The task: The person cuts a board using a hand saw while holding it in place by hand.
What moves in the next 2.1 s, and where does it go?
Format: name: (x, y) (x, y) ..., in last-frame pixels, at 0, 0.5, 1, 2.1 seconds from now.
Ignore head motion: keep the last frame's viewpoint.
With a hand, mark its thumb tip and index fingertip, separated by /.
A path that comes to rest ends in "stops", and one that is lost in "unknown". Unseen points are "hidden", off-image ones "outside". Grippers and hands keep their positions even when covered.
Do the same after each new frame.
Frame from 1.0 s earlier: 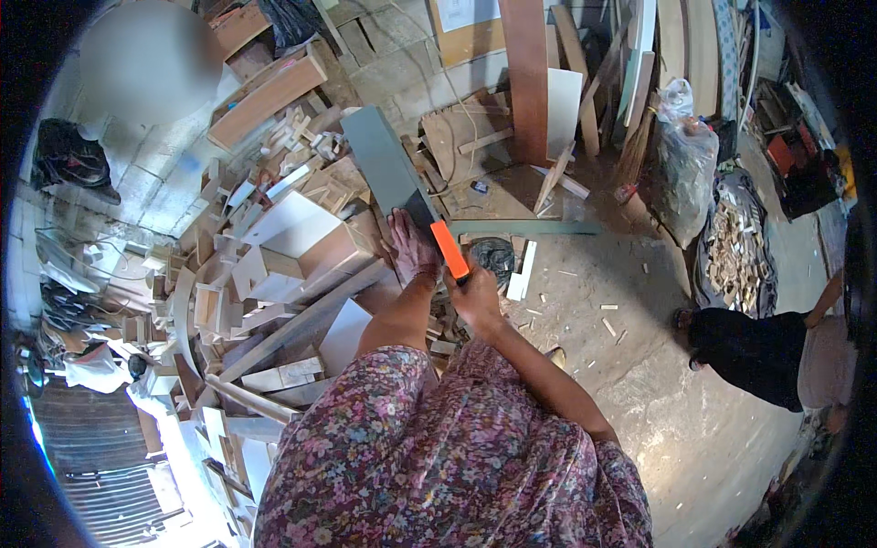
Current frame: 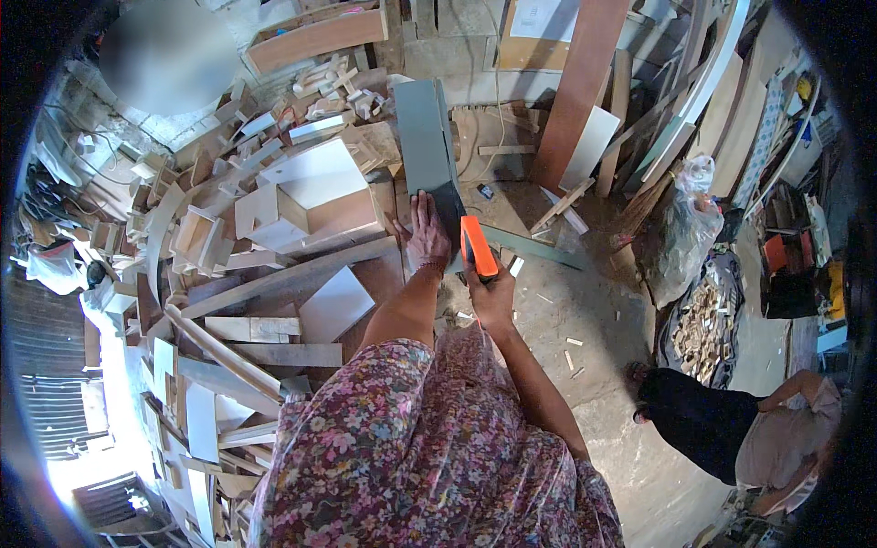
hand saw with orange handle: (470, 230) (468, 227) (464, 234) (484, 261)
left hand: (436, 224)/(428, 194) (422, 180)/(416, 161) (442, 137)/(420, 113) (435, 139)/(424, 114)
right hand: (468, 268)/(472, 260) (462, 267)/(471, 254) (457, 280)/(468, 267) (484, 301)/(489, 297)

